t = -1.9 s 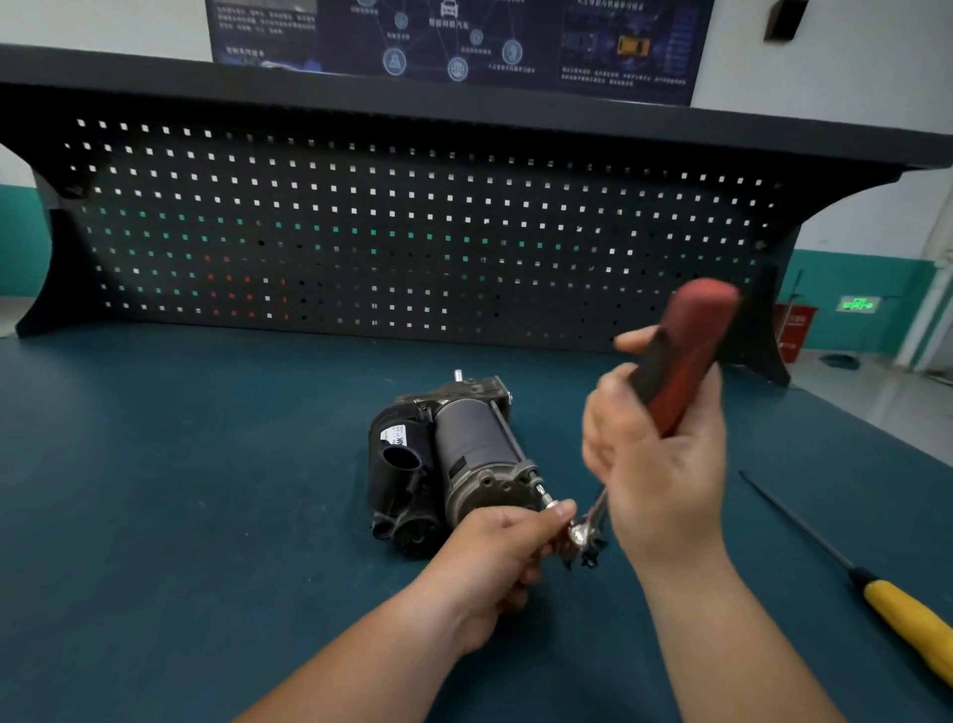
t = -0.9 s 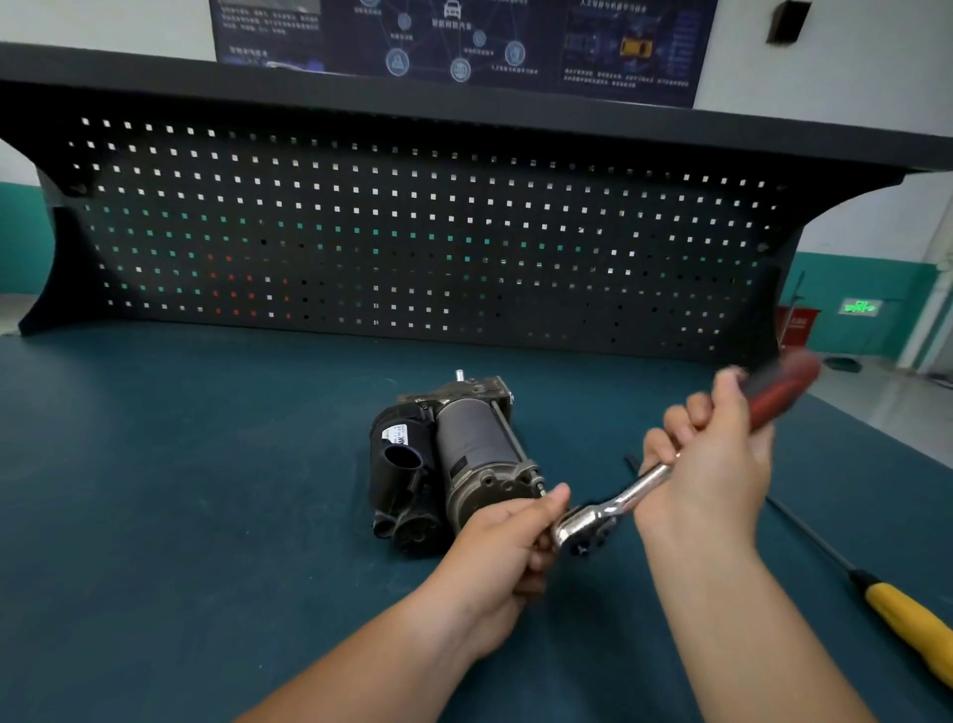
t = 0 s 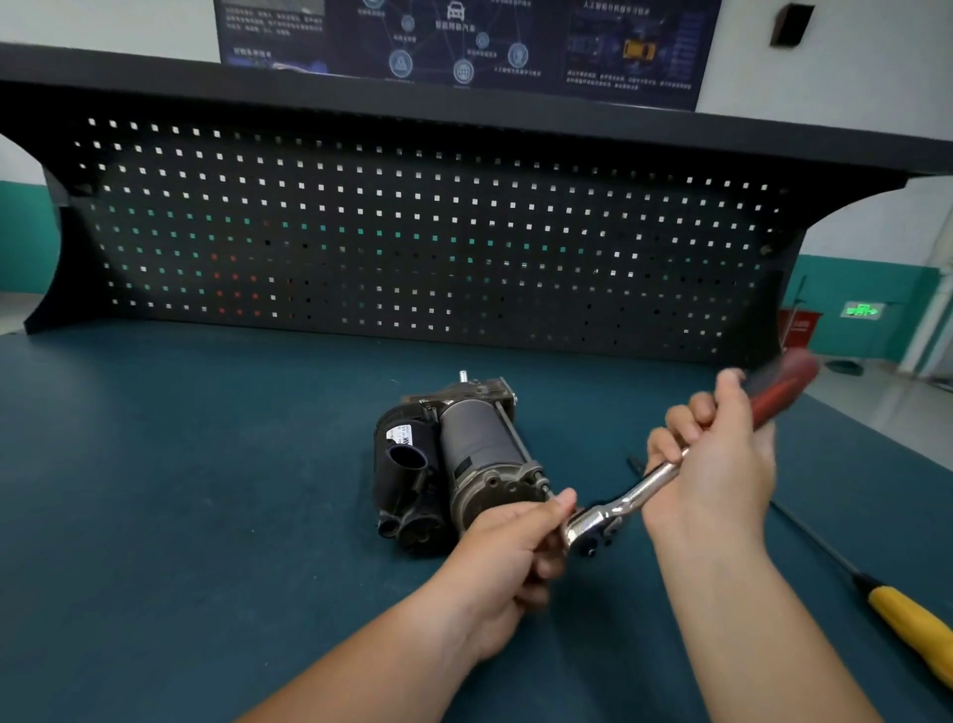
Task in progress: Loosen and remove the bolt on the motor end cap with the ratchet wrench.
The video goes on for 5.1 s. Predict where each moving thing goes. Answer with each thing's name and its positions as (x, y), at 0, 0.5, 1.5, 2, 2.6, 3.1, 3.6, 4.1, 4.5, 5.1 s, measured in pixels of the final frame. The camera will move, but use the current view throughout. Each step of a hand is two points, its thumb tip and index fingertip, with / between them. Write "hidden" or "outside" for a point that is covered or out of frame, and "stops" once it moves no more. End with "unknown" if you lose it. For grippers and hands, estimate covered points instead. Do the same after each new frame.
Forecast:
red-handled ratchet wrench: (691, 453) (686, 459) (661, 440) (688, 452) (691, 456) (691, 461) (620, 464) (634, 455) (686, 466) (682, 473)
left hand: (581, 490)/(567, 540) (577, 487)/(565, 545) (584, 505)/(570, 559) (577, 490)/(557, 547) (578, 489)/(560, 552) (578, 490)/(560, 551) (583, 522)/(572, 534) (576, 519)/(561, 554) (579, 484)/(555, 541) (582, 487)/(562, 536)
right hand: (719, 372)/(725, 381) (718, 376)/(722, 391) (643, 363)/(666, 355) (709, 371)/(718, 385) (711, 383)/(721, 401) (717, 380)/(729, 404) (554, 410)/(575, 397) (575, 410)/(593, 387) (714, 390)/(725, 412) (710, 403)/(718, 427)

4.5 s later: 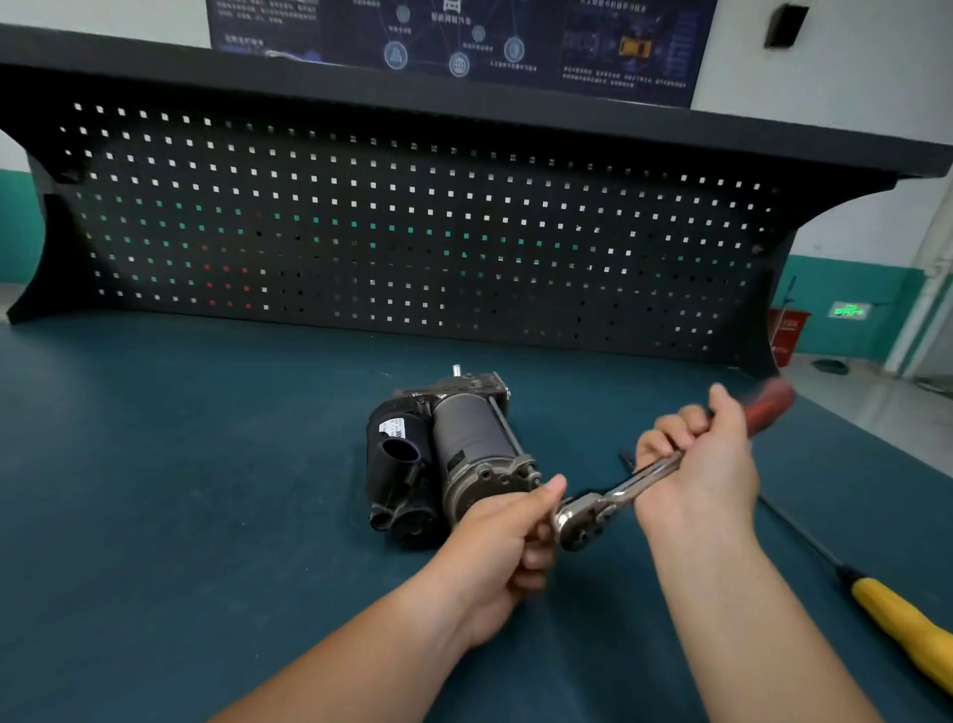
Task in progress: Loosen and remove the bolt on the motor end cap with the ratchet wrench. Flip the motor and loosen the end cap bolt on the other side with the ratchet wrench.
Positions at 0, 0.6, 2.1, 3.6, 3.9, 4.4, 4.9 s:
red-handled ratchet wrench: (677, 459) (672, 467) (671, 472) (752, 548) (751, 559) (742, 546) (742, 546)
long steel bolt: (511, 435) (511, 435) (511, 435) (536, 472) (329, 494) (12, 527) (49, 497)
left hand: (571, 477)/(547, 533) (574, 480)/(554, 528) (566, 472)/(552, 541) (560, 502)/(583, 530) unknown
right hand: (706, 385)/(716, 406) (701, 398)/(709, 422) (707, 396)/(710, 421) (759, 586)/(727, 579) (758, 585)/(724, 598) (480, 474)/(465, 437) (369, 479)/(387, 424)

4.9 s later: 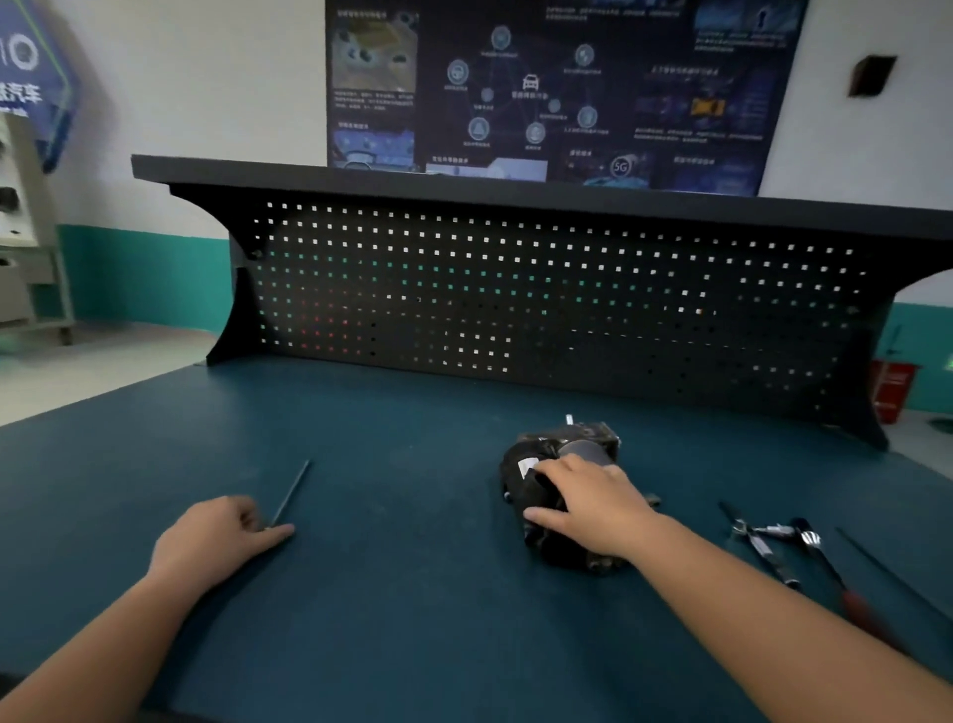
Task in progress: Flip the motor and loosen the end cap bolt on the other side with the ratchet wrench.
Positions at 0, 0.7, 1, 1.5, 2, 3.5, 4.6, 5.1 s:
red-handled ratchet wrench: (844, 590) (844, 590) (844, 590) (844, 590) (844, 590) (844, 590) (844, 590) (871, 608)
grey and black motor assembly: (570, 493) (575, 492) (579, 496) (532, 503) (561, 489) (610, 509) (636, 535) (605, 512)
left hand: (289, 519)/(243, 538) (568, 510)/(525, 476) (578, 505)/(559, 475) (497, 483)/(490, 473) (549, 472)/(541, 423) (625, 536)/(600, 460) (725, 611)/(733, 511) (673, 569)/(678, 489)
right hand: (522, 505)/(528, 463) (641, 502)/(644, 483) (632, 526)/(630, 488) (594, 565)/(584, 514) (653, 523)/(644, 511) (585, 405)/(584, 424) (681, 487)/(666, 470) (799, 573)/(829, 569)

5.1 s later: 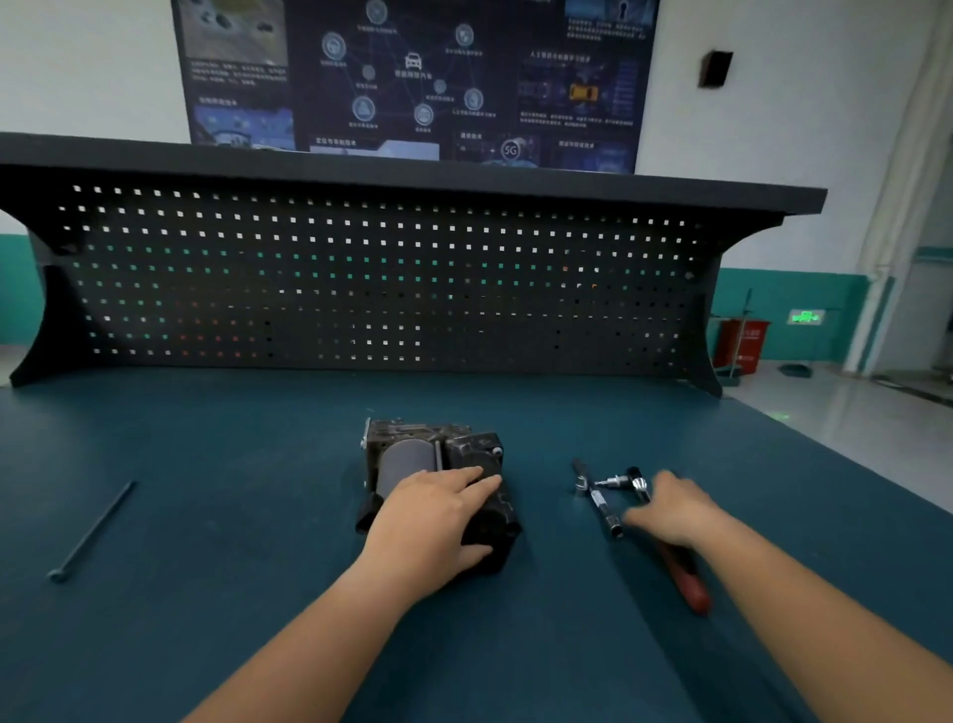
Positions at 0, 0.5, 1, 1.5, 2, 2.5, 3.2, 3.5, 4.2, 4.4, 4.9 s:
red-handled ratchet wrench: (666, 537) (691, 535) (529, 620) (593, 585) (452, 497) (433, 505) (417, 484) (352, 474) (294, 478) (336, 456) (519, 532)
left hand: (498, 535)/(504, 456) (528, 600)/(536, 604) (496, 540)/(529, 599) (527, 581)/(541, 599) (485, 534)/(516, 586) (473, 526)/(491, 569) (471, 524)/(507, 598) (474, 525)/(469, 581) (475, 526)/(430, 570) (472, 540)/(435, 563) (467, 528)/(462, 570)
right hand: (624, 516)/(650, 507) (675, 518)/(674, 533) (589, 674)/(592, 661) (733, 630)/(714, 587) (606, 396)/(598, 410) (591, 416)/(592, 432) (542, 366)/(542, 396) (471, 343)/(486, 374) (305, 381)/(343, 387) (403, 335)/(433, 358) (636, 453)/(636, 486)

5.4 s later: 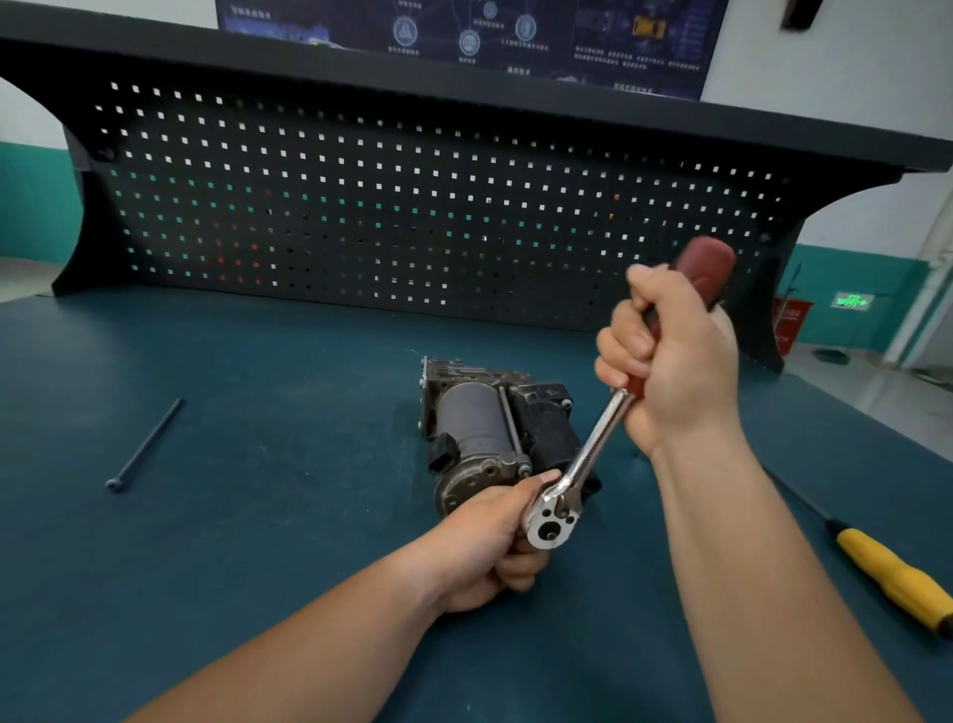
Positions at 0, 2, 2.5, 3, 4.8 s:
red-handled ratchet wrench: (628, 394) (647, 402) (366, 375) (559, 391) (525, 411)
right hand: (622, 271)/(651, 314) (655, 289)/(676, 321) (307, 384)/(356, 389) (511, 272)/(539, 291) (439, 321)/(470, 327)

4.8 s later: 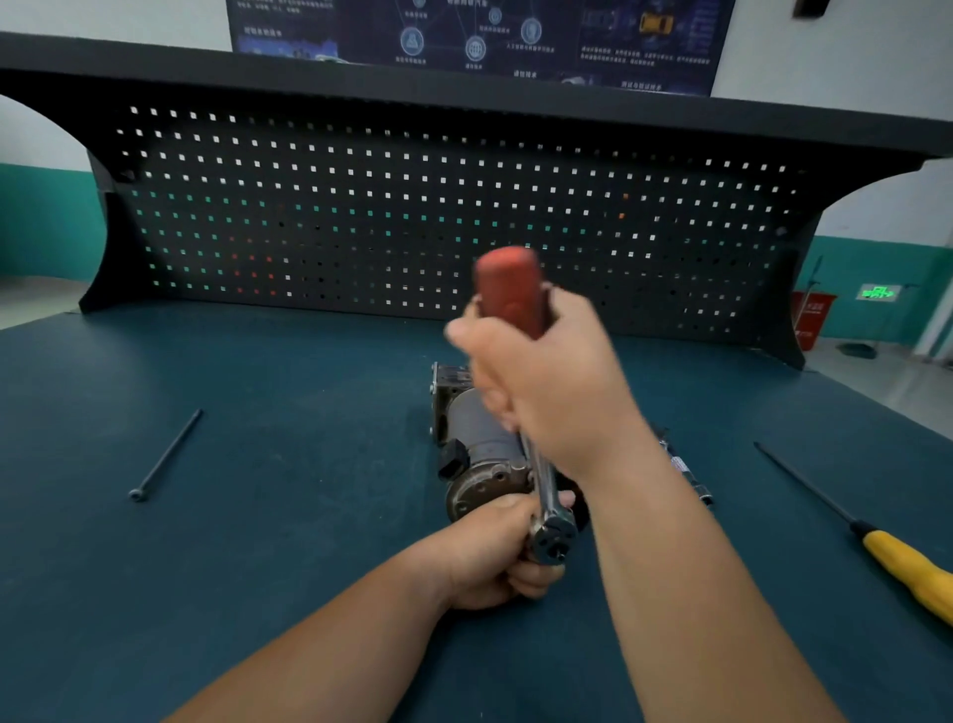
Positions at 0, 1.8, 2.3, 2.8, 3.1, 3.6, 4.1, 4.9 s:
red-handled ratchet wrench: (529, 417) (534, 413) (678, 430) (699, 470) (636, 407) (389, 386) (645, 418) (680, 443)
right hand: (441, 329)/(473, 335) (456, 320)/(471, 330) (702, 324)/(725, 357) (748, 384)/(765, 418) (624, 292)/(656, 324) (328, 397)/(386, 397) (640, 301)/(664, 345) (710, 343)/(733, 379)

